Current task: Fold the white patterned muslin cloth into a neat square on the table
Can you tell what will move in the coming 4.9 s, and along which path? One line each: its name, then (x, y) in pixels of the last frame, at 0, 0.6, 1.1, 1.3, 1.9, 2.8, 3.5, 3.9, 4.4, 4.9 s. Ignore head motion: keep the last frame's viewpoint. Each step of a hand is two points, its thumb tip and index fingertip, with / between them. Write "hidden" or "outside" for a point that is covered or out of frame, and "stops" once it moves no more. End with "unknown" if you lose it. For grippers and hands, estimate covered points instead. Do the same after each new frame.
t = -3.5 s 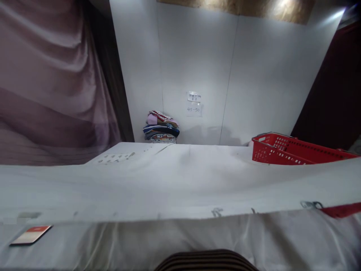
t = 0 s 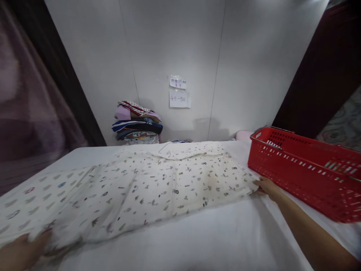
white patterned muslin cloth: hidden (166, 205) (168, 200) (169, 194) (171, 188) (162, 193) (154, 215) stops

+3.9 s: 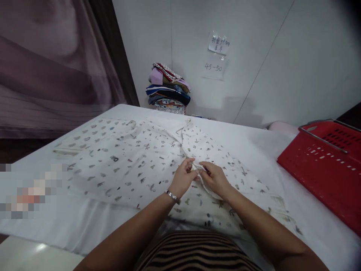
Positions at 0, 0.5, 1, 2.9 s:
white patterned muslin cloth: (172, 170) (172, 170) (173, 169) (198, 179)
left hand: (199, 170)/(195, 160) (199, 172)/(199, 166) (199, 172)/(203, 170) (174, 136)/(177, 136)
right hand: (202, 170)/(199, 167) (202, 170)/(195, 171) (204, 168)/(202, 173) (350, 172)/(346, 170)

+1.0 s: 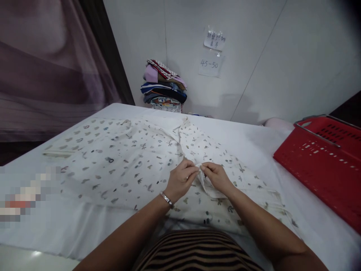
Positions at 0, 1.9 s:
white patterned muslin cloth: (170, 169) (196, 178)
left hand: (197, 171)/(201, 169) (170, 135)/(174, 135)
right hand: (202, 167)/(200, 172) (343, 166)/(339, 164)

